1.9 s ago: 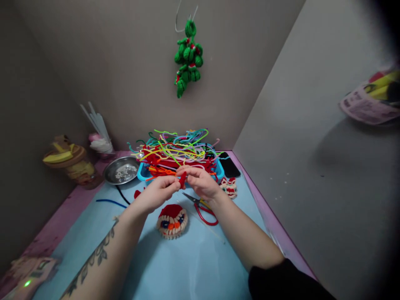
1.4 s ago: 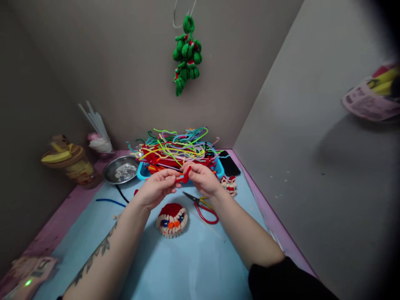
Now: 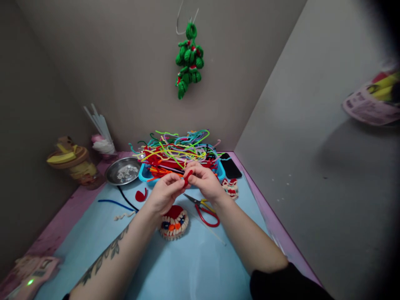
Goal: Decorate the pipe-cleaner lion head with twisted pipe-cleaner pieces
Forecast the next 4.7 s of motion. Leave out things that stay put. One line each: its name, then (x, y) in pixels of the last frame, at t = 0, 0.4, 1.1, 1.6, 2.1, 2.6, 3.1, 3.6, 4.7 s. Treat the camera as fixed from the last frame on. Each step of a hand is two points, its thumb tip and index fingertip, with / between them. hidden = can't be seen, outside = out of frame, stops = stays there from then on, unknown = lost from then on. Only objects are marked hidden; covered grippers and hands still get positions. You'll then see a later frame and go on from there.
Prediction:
red pipe-cleaner petal piece: (186, 179) (186, 175) (184, 176) (183, 176) (190, 172) (187, 180) (184, 179) (184, 174) (178, 175)
left hand: (186, 182)/(180, 182) (186, 181)/(180, 178) (186, 184)/(177, 175) (182, 185)/(176, 179) (187, 180)/(183, 174) (188, 184)/(188, 186) (183, 180)/(183, 185) (187, 180)/(186, 182) (179, 175)/(178, 171)
right hand: (186, 177)/(184, 179) (184, 175)/(183, 178) (184, 173)/(183, 175) (183, 175)/(182, 176) (191, 169)/(188, 171) (189, 177)/(185, 179) (195, 168)/(187, 164) (194, 171)/(183, 165) (185, 181)/(182, 176)

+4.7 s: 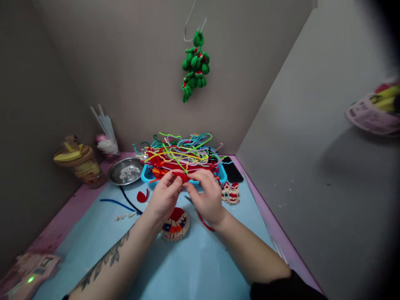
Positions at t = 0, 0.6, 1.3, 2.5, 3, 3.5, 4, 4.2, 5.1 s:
red pipe-cleaner petal piece: (182, 177) (187, 179) (188, 180) (186, 183) (185, 175) (180, 189) (191, 183) (190, 179) (190, 184)
left hand: (183, 177)/(182, 173) (186, 183)/(184, 178) (182, 183)/(186, 179) (181, 183)/(184, 179) (183, 180)/(181, 168) (182, 185)/(184, 175) (190, 190)/(189, 187) (189, 187)/(188, 183) (187, 187)/(186, 185)
right hand: (188, 183)/(186, 178) (191, 182)/(187, 179) (190, 182)/(188, 182) (189, 185)/(188, 184) (188, 180)/(189, 179) (189, 180)/(184, 177) (195, 174)/(195, 177) (195, 171)/(195, 174) (194, 184)/(188, 184)

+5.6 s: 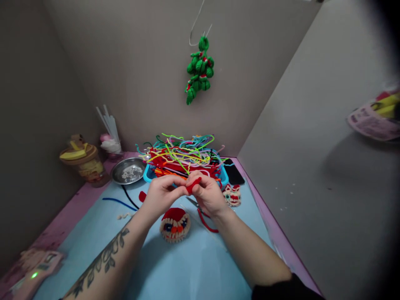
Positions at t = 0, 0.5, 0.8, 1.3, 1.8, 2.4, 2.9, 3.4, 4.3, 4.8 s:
red pipe-cleaner petal piece: (193, 185) (193, 184) (193, 183) (194, 180) (194, 179) (193, 186) (181, 207) (179, 203) (178, 197) (177, 198)
left hand: (188, 188)/(189, 187) (187, 187)/(188, 189) (187, 186)/(187, 187) (192, 184)/(186, 179) (192, 182)/(184, 179) (193, 185)/(191, 180) (168, 168)/(166, 167) (164, 201)/(161, 200) (156, 205)/(155, 203) (154, 205)/(154, 204)
right hand: (195, 188)/(189, 186) (194, 188)/(189, 187) (195, 186)/(189, 186) (196, 185)/(189, 180) (196, 183)/(190, 173) (196, 176)/(196, 179) (179, 200)/(179, 202) (178, 212)/(175, 212) (180, 192)/(178, 197) (177, 198)/(174, 197)

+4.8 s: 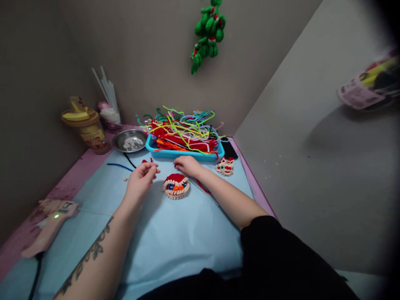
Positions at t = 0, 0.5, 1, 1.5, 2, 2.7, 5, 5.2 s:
red pipe-cleaner petal piece: (176, 167) hidden hidden hidden (172, 166) (170, 171) (120, 156) (103, 161)
left hand: (158, 166)/(157, 166) (154, 166)/(155, 168) (151, 165)/(151, 167) (150, 165)/(151, 166) (167, 174)/(167, 170) (169, 175)/(167, 175) (120, 163)/(121, 160) (103, 164)/(99, 163)

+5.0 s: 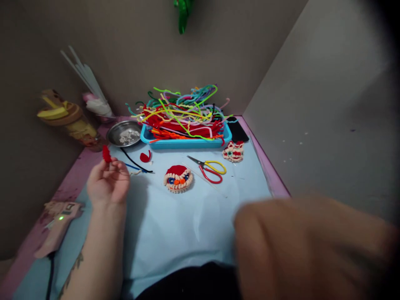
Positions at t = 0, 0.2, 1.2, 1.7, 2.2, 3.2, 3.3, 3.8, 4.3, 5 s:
red pipe-cleaner petal piece: (106, 155) (90, 162) (59, 169) (71, 167) (66, 170) hidden hidden hidden (174, 128) (182, 129)
blue pipe cleaner: (132, 167) (132, 167) (132, 167) (132, 167) (132, 167) (198, 112) (221, 108) (266, 110) (178, 144) (181, 143)
left hand: (109, 163)/(108, 160) (92, 165)/(85, 165) (66, 168)/(63, 172) (75, 172)/(71, 170) (67, 175)/(63, 172) (217, 275)/(222, 268) unknown

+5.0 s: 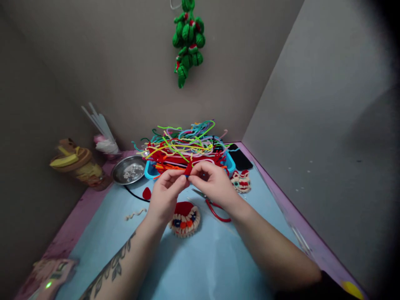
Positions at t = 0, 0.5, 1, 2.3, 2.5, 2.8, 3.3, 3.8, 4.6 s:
red pipe-cleaner petal piece: (188, 170) (185, 171) (192, 180) (187, 174) (186, 175) (187, 173) (186, 172) (186, 172) (189, 170)
blue pipe cleaner: (187, 178) (186, 178) (191, 190) (171, 168) (165, 167) (152, 174) (151, 186) (152, 182) (165, 199)
left hand: (186, 177)/(183, 173) (185, 176)/(182, 176) (190, 185)/(189, 182) (184, 178)/(182, 176) (185, 178)/(180, 177) (186, 178)/(184, 176) (184, 175)/(182, 175) (184, 176)/(183, 175) (189, 182)/(192, 177)
right hand: (191, 178)/(191, 180) (189, 179)/(190, 176) (190, 189)/(193, 179) (185, 178)/(187, 174) (185, 180)/(191, 178) (185, 179)/(193, 174) (187, 178)/(193, 173) (185, 179)/(189, 170) (192, 177)/(192, 172)

